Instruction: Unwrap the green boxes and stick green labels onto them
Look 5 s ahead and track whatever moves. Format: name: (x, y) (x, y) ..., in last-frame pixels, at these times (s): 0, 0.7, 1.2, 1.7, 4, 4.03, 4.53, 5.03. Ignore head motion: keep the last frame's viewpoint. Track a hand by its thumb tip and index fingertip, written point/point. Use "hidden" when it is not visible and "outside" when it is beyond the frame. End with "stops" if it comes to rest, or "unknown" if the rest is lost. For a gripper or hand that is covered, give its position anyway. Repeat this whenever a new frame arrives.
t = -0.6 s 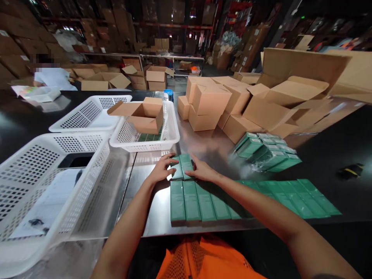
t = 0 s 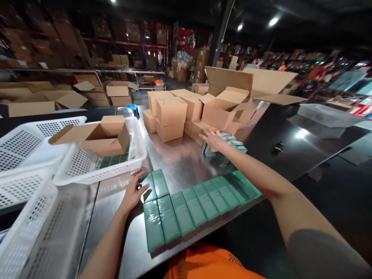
green box: hidden (172, 167) (170, 170) (181, 167) (181, 176) stops
left hand: (147, 182)/(146, 173) (148, 181)/(147, 172) (150, 181)/(148, 172) (151, 182)/(148, 173) (144, 178)/(142, 173) (143, 178)/(142, 173) (146, 177)/(145, 172) (143, 176)/(142, 172)
right hand: (208, 147)/(198, 136) (171, 169)/(174, 170) (169, 171)/(175, 166) (177, 172)/(181, 157) (214, 215)/(211, 195) (214, 215)/(211, 195) (200, 231)/(198, 199) (227, 165)/(226, 151)

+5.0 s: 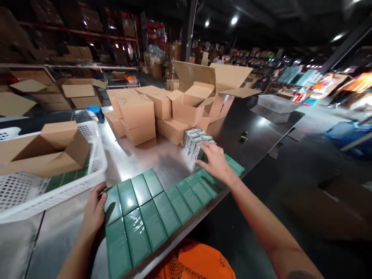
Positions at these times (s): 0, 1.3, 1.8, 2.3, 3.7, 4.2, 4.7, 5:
green box: hidden hidden (199, 151) (162, 193) (164, 164) (168, 172) (162, 169) (162, 169)
green box: hidden hidden hidden hidden hidden hidden (196, 147) (154, 183)
clear plastic wrappers: hidden hidden hidden (146, 179) (126, 203) (129, 201) (124, 204) (131, 206)
left hand: (105, 192)/(105, 185) (109, 192)/(109, 185) (100, 193)/(100, 185) (146, 182)/(145, 172) (126, 186)/(117, 199) (128, 186)/(125, 196) (137, 186)/(130, 182) (134, 188)/(135, 176)
right hand: (197, 162)/(195, 147) (168, 180)/(169, 179) (206, 151)/(200, 148) (162, 212)/(162, 186) (169, 147)/(171, 149) (166, 167)/(164, 161) (200, 146)/(195, 146) (164, 187)/(164, 168)

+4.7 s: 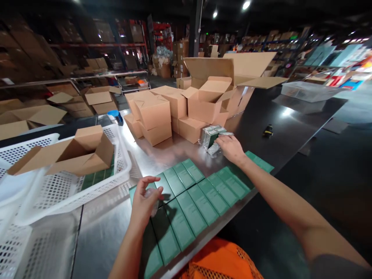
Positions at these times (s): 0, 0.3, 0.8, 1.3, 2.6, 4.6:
green box: (216, 146) (180, 183) (172, 197) hidden (201, 166) (202, 166)
clear plastic wrappers: (152, 203) (159, 206) hidden hidden (172, 219) hidden
left hand: (163, 186)/(154, 182) (161, 188)/(159, 176) (172, 196)/(176, 188) unknown
right hand: (221, 144)/(215, 144) (190, 188)/(188, 168) (174, 209)/(175, 201) (187, 188)/(188, 175) (199, 162)/(199, 165) (179, 209)/(186, 193)

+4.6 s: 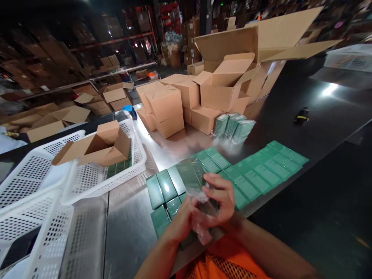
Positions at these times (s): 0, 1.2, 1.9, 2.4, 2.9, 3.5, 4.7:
green box: (195, 182) (226, 151) (227, 154) stops
green box: hidden hidden (241, 136) (189, 188) (187, 183) (252, 133) (236, 150)
clear plastic wrappers: hidden (188, 198) (186, 205) (176, 210) (186, 229) (188, 220) (174, 217)
right hand: (194, 202)/(201, 187) (227, 141)/(224, 139) (249, 135)/(243, 128) (189, 204)/(191, 175) (201, 219)/(207, 205) (257, 126)/(246, 118) (240, 126)/(234, 119)

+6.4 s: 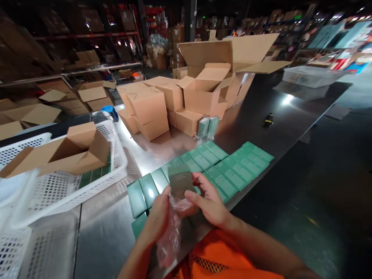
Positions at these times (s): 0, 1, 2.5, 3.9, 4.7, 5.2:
green box: (181, 184) (224, 146) stops
green box: (213, 128) (213, 128) (176, 185) (228, 140) (232, 142) (232, 142)
green box: (203, 128) (203, 128) (203, 128) (203, 128) (196, 136) (178, 199)
clear plastic wrappers: hidden (157, 221) (168, 239) (169, 222) (160, 210) (160, 231)
right hand: (185, 190)/(184, 181) (220, 133)/(221, 123) (184, 203)/(194, 213) (223, 134)/(227, 137) (200, 144)/(204, 137) (175, 213)/(172, 186)

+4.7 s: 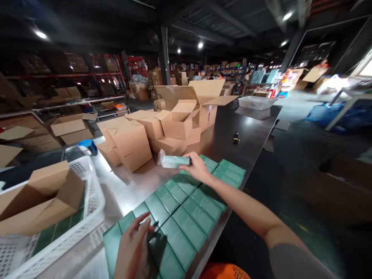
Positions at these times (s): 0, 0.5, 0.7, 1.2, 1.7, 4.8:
green box: (176, 161) (161, 234) (158, 226) (162, 213) (166, 214) (210, 157)
clear plastic wrappers: (141, 256) outside outside outside outside hidden
left hand: (148, 216)/(148, 214) (149, 224)/(153, 223) (144, 223)/(156, 221) (161, 233)/(169, 230) (164, 230)/(172, 225) unknown
right hand: (180, 168)/(182, 162) (157, 253)/(151, 219) (164, 241)/(160, 241) (165, 240)/(167, 242) (166, 219)/(164, 212) unknown

